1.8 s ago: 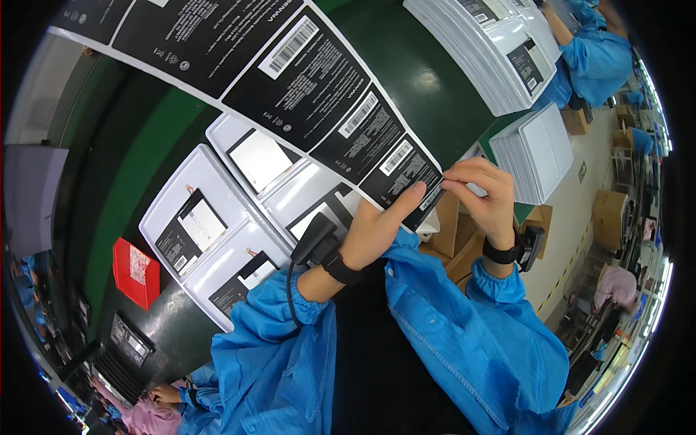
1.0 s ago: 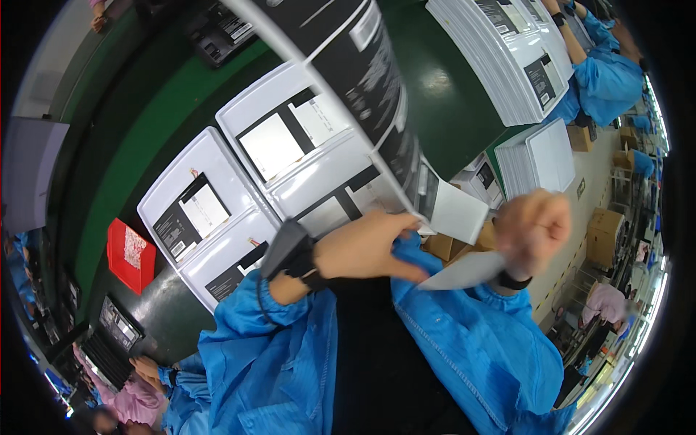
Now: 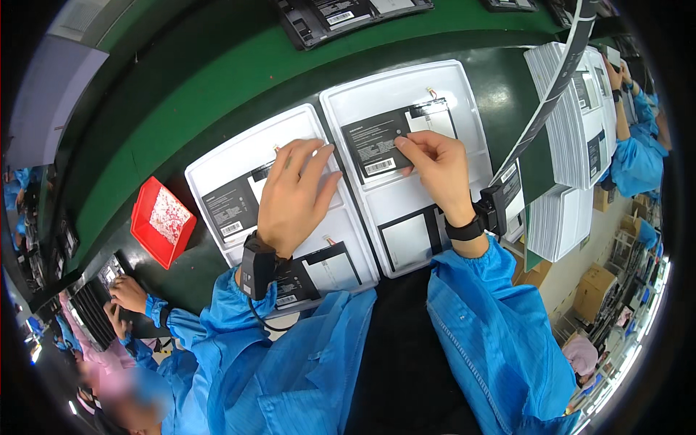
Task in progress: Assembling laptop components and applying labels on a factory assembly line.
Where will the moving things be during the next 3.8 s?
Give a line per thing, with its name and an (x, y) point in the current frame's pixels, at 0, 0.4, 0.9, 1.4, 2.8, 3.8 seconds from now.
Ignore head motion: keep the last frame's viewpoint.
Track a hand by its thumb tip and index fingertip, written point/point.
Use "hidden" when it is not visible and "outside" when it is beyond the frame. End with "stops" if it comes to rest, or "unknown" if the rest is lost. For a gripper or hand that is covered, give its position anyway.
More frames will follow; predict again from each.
long strip of black labels: (557, 87) (557, 87) (557, 87) (511, 95) (426, 4) (541, 85)
black barcode label: hidden hidden hidden (512, 194) (586, 246) (418, 261)
left hand: (332, 176)/(330, 149) (336, 176)/(344, 151) (368, 182)/(364, 146) (497, 198)/(489, 156) (485, 219)/(475, 206) (384, 256)/(374, 257)
right hand: (400, 143)/(398, 143) (398, 143)/(399, 143) (420, 160)/(424, 149) (510, 172)/(515, 160) (584, 226)/(585, 225) (427, 242)/(430, 253)

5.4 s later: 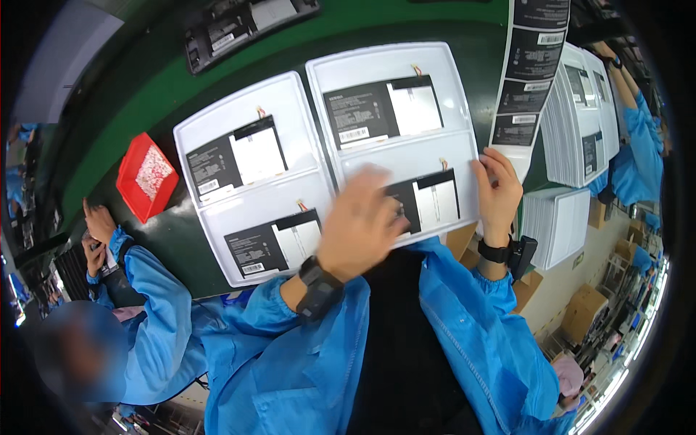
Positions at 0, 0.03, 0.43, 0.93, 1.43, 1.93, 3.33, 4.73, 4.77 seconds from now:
black barcode label: (360, 114) (360, 114) (360, 114) (233, 157) (211, 171) stops
black barcode label: (401, 210) (401, 210) (401, 210) (266, 256) (243, 256) stops
white tray with two batteries: (394, 147) (394, 147) (408, 143) (285, 175) (258, 185) (242, 163) stops
black tweezers: hidden hidden hidden hidden hidden hidden (440, 97) (391, 137) (393, 138)
open black laptop chassis: hidden hidden (223, 27) (223, 27) (223, 27) (223, 27) (221, 33) (354, 186) (353, 185)
left hand: (401, 238)/(402, 214) (383, 214)/(375, 198) (342, 173)/(330, 177) (221, 208)/(209, 195) (204, 220)/(193, 205) (198, 203)/(181, 182) (170, 69)/(173, 72) (334, 142)/(333, 129) (332, 142)/(332, 129)
right hand: (475, 163)/(482, 155) (476, 162)/(482, 156) (493, 166)/(496, 162) (379, 189)/(380, 178) (496, 144)/(499, 133) (483, 141)/(484, 133) (423, 105)/(422, 100) (366, 143)/(367, 122) (364, 142)/(366, 123)

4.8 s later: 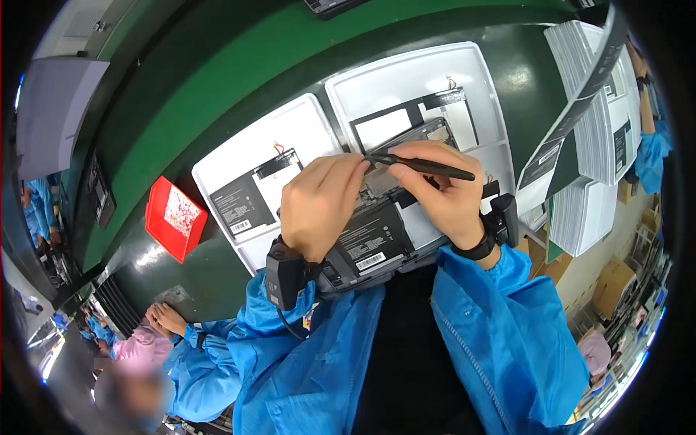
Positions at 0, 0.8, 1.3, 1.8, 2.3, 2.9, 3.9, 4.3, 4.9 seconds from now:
black tweezers: (424, 165) (410, 172) (417, 169) (424, 165) (427, 164) (424, 158) stops
open black laptop chassis: (386, 212) (377, 207) (377, 208) (371, 208) stops
left hand: (361, 170)/(359, 157) (352, 181)/(353, 167) (346, 182)/(348, 169) (170, 221)/(167, 217) (322, 183)/(315, 168) (359, 177)/(355, 168) (353, 180)/(353, 166) (351, 190)/(359, 171) (352, 189)/(359, 170)

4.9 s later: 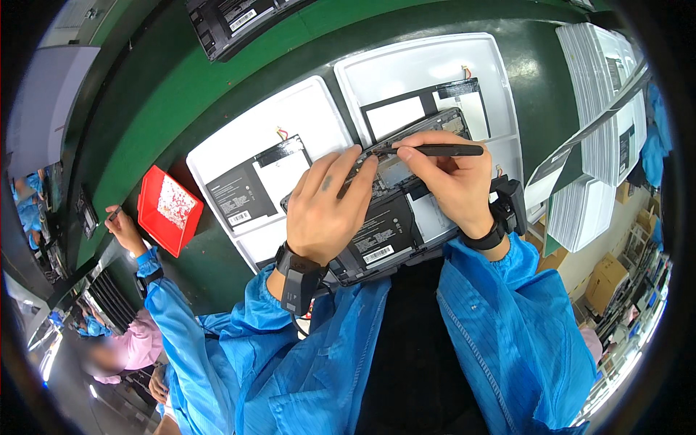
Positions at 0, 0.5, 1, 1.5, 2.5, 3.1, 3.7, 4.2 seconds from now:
black tweezers: (433, 150) (431, 145) (428, 154) (423, 156) (494, 139) (513, 155) (508, 147) (530, 175)
open black laptop chassis: (383, 200) (385, 200) (385, 200) (387, 201) (260, 54) outside (271, 6) (271, 6)
open black laptop chassis: (245, 18) (245, 18) (245, 18) (245, 18) (245, 18) (245, 18) (197, 32) (153, 105)
left hand: (359, 178)/(369, 159) (359, 179)/(372, 155) (359, 182)/(370, 159) (360, 182)/(369, 159) (169, 103)/(167, 87) outside (180, 43)/(164, 52) (132, 122)/(161, 107)
right hand: (403, 154)/(401, 140) (403, 148)/(402, 137) (401, 159)/(400, 142) (398, 160)/(398, 145) (485, 143)/(482, 129) (504, 155)/(503, 145) (500, 149)/(499, 139) (512, 183)/(517, 163)

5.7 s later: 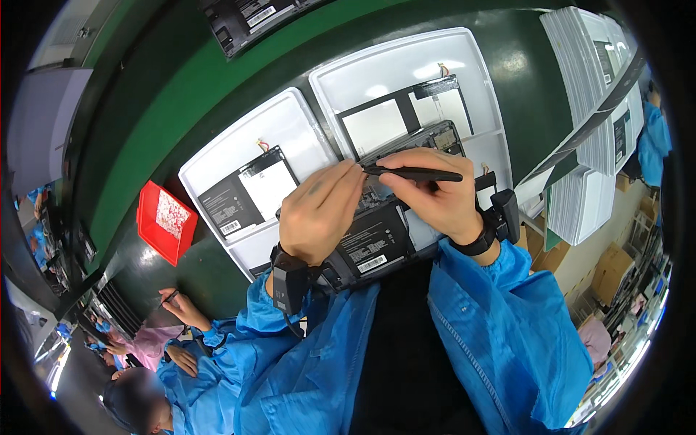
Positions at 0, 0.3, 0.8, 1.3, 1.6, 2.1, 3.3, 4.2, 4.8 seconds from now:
black tweezers: (413, 173) (413, 172) (412, 176) (425, 168) (439, 165) (429, 167) (427, 157) (423, 155) (421, 154)
left hand: (356, 182)/(356, 170) (354, 182)/(357, 169) (351, 183)/(351, 167) (350, 187)/(351, 173) (224, 197)/(218, 186) (192, 212)/(174, 204) (361, 176)/(356, 168) (357, 187)/(365, 169) (356, 187)/(364, 168)
right hand: (387, 178)/(390, 161) (386, 177)/(388, 160) (385, 182)/(384, 166) (399, 175)/(398, 158) (404, 173)/(405, 154) (402, 173)/(404, 155) (399, 160)/(399, 150) stops

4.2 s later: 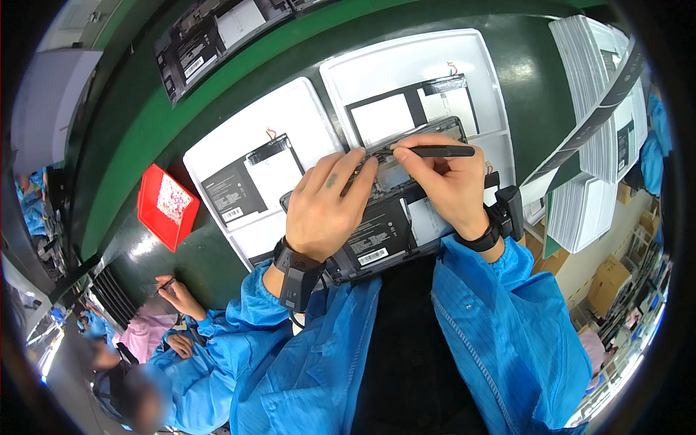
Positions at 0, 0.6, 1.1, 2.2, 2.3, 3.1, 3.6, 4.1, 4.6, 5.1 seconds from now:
black tweezers: (427, 151) (426, 150) (416, 162) (483, 139) (509, 142) (477, 133) (471, 129) (541, 264) (459, 160) (439, 173)
open black laptop chassis: (381, 202) (379, 201) (379, 203) (372, 195) (297, 153) (158, 73) (149, 95) stops
open black laptop chassis: hidden outside outside outside outside outside outside (375, 196) (398, 213) (400, 211)
left hand: (361, 180)/(369, 162) (360, 180)/(369, 161) (356, 184)/(367, 165) (303, 225)/(272, 190) (217, 200)/(198, 174) outside outside (359, 140)/(290, 137) (395, 177)/(384, 155) (374, 178)/(379, 167)
right hand: (400, 154)/(400, 145) (400, 153)/(400, 143) (393, 168)/(392, 151) (470, 139)/(466, 126) (495, 139)/(492, 126) (460, 132)/(460, 123) (451, 128)/(451, 120) (490, 260)/(506, 231) (430, 166)/(430, 150) (410, 176)/(413, 162)

